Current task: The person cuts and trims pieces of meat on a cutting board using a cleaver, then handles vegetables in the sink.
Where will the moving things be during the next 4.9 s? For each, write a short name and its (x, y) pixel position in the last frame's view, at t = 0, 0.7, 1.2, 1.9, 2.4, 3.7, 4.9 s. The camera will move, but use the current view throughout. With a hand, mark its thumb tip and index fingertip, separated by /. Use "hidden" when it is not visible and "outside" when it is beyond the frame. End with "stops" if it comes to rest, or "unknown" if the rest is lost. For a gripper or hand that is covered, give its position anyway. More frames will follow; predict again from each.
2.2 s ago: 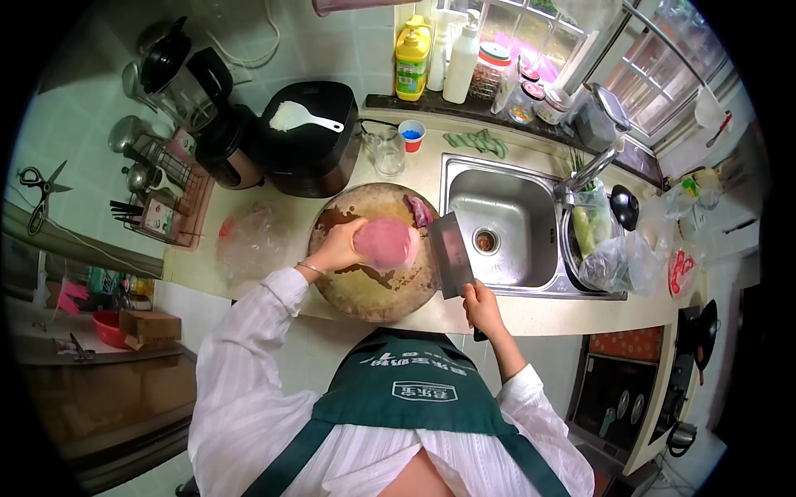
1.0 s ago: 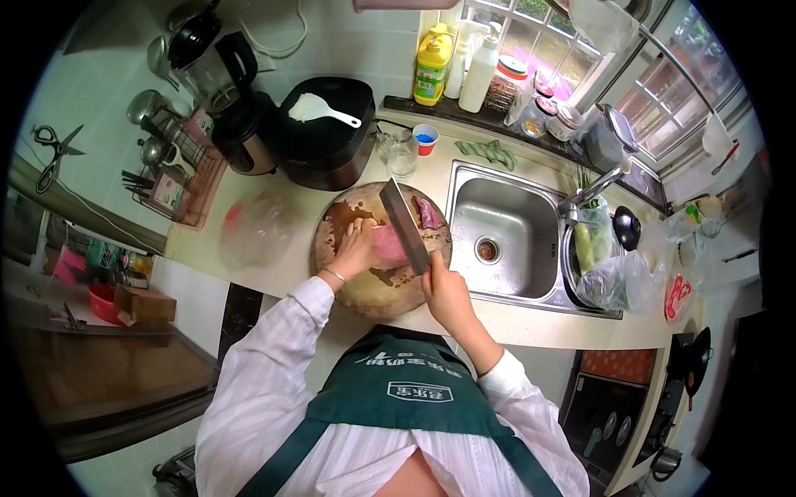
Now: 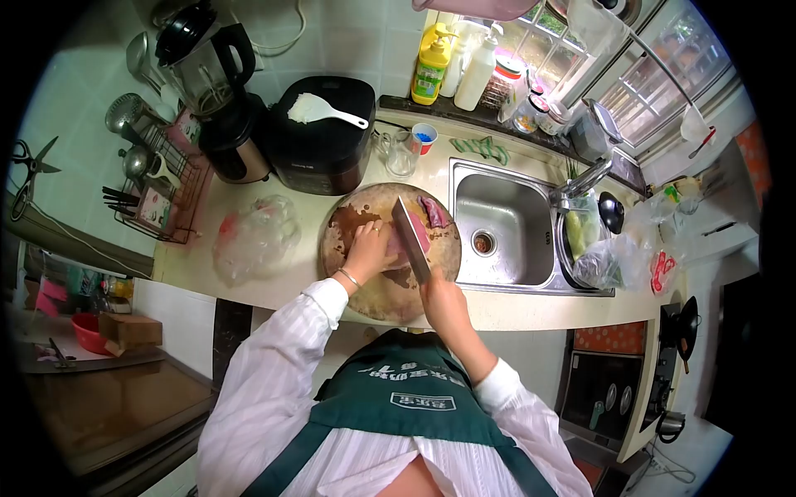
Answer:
steel cleaver with black handle: (412, 241) (392, 228) (391, 221) (397, 225) (398, 246) (386, 229) (395, 243)
left hand: (395, 253)/(389, 231) (389, 254)/(383, 232) (391, 255)/(384, 233) (374, 248)/(363, 222) (384, 266)/(387, 244) (381, 248)/(377, 241) (366, 251)/(358, 226)
right hand: (425, 285)/(434, 281) (409, 270)/(418, 268) (404, 261)/(411, 261) (409, 259)/(414, 258) (409, 284)/(418, 282) (396, 270)/(405, 264) (408, 278)/(416, 273)

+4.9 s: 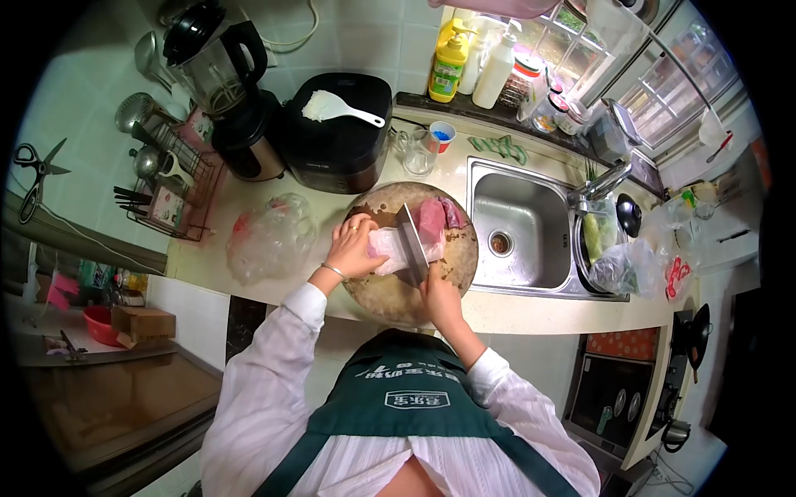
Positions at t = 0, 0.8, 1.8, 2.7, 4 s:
steel cleaver with black handle: (412, 245) (392, 238) (388, 232) (396, 235) (391, 245)
left hand: (382, 253)/(375, 228) (382, 277)/(387, 258) (383, 276)/(389, 259) (381, 276)/(387, 259) (373, 287)/(381, 269)
right hand: (424, 281)/(432, 276) (407, 283)/(408, 268) (403, 270)/(407, 261) (410, 271)/(415, 262) (407, 286)/(411, 277)

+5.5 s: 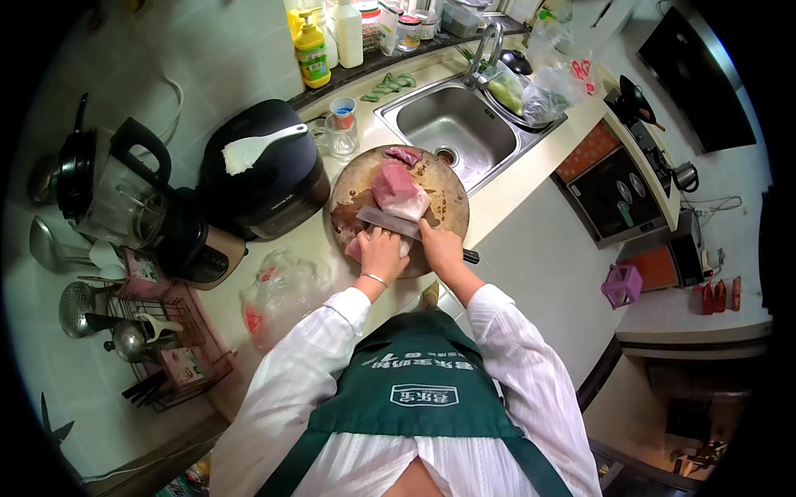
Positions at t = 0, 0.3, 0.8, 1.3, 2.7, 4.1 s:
steel cleaver with black handle: (391, 224) (383, 220) (396, 218) (410, 208) (414, 190) (398, 172)
left hand: (406, 261)/(397, 241) (406, 257)/(397, 240) (405, 259)/(396, 235) (401, 259)/(399, 230) (400, 251)/(387, 230) (393, 245)/(394, 217)
right hand: (427, 235)/(426, 228) (421, 231)/(421, 225) (433, 236)/(429, 225) (439, 236)/(436, 226) (438, 217)/(433, 205) (434, 189)/(426, 182)

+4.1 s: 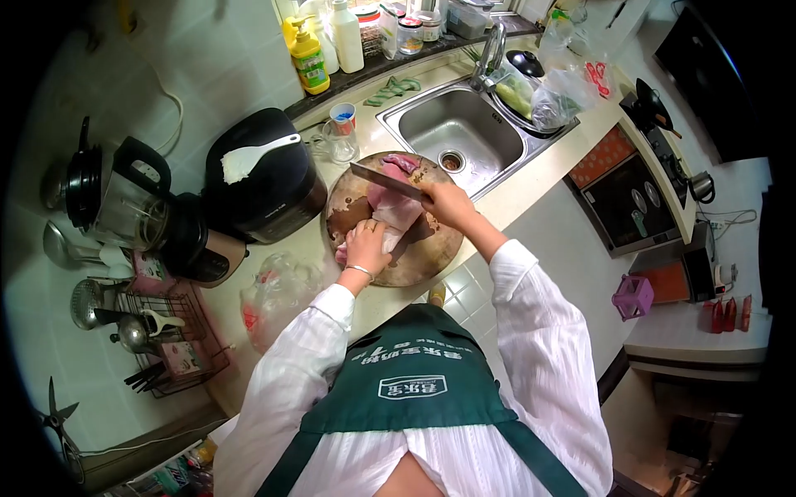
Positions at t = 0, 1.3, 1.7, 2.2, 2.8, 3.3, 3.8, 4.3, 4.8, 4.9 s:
steel cleaver with black handle: (388, 183) (433, 190) (441, 183) (426, 194) (369, 240) (360, 233) (365, 236) (379, 239) (374, 235) (362, 230)
left hand: (384, 254)/(386, 227) (383, 227)/(376, 207) (366, 213)/(366, 201) (397, 256)/(391, 239) (386, 274)/(377, 262) (387, 276)/(377, 260) (387, 274)/(378, 261) (388, 276)/(378, 258) stops
right hand: (424, 200)/(417, 192) (465, 215)/(459, 203) (466, 210)/(461, 204) (455, 223)/(451, 213) (408, 265)/(398, 245) (398, 252)/(391, 235) (406, 254)/(397, 235) (418, 251)/(410, 234) (414, 244)/(410, 234) (404, 238)/(404, 231)

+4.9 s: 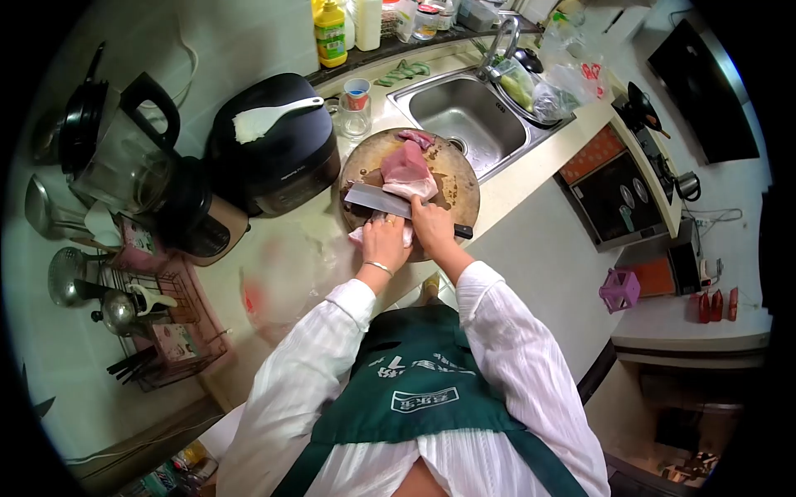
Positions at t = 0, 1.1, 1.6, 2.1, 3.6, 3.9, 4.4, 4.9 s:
steel cleaver with black handle: (379, 201) (384, 203) (380, 203) (389, 203) (408, 181) (380, 197) (377, 196) (391, 201)
left hand: (407, 246)/(400, 224) (406, 250)/(400, 224) (405, 250)/(400, 225) (405, 250)/(400, 225) (415, 238)/(407, 213) stops
right hand: (423, 210)/(423, 203) (429, 219)/(427, 210) (421, 210)/(421, 206) (432, 209)/(433, 207) (438, 204)/(437, 196) (424, 207)/(423, 198) (421, 205)/(419, 199) (432, 202)/(431, 197)

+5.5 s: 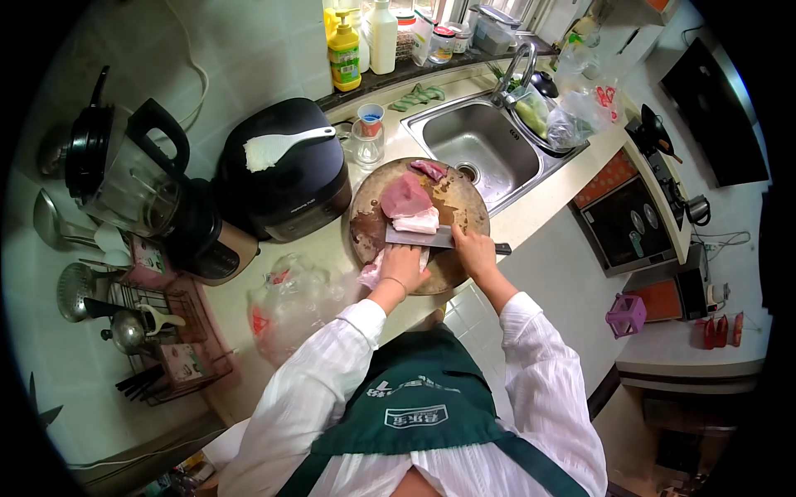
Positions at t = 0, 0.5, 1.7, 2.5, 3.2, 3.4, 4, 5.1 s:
steel cleaver with black handle: (419, 237) (406, 235) (409, 218) (445, 189) (415, 222) (408, 227) (417, 225) (427, 213)
large chunk of raw pork with skin: (409, 205) (404, 203) (406, 194) (423, 204) (430, 201) stops
left hand: (424, 276)/(413, 257) (426, 270)/(414, 255) (426, 269)/(415, 244) (429, 233)/(428, 225) (427, 235)/(417, 241) (425, 239)/(413, 245) (425, 227)/(419, 229) (422, 229)/(417, 231)
right hand: (456, 237)/(456, 232) (444, 233)/(445, 229) (433, 227)/(431, 217) (454, 227)/(454, 224) (454, 233)/(445, 222) (453, 233)/(444, 222) (460, 228)/(454, 225) (460, 224)/(453, 218)

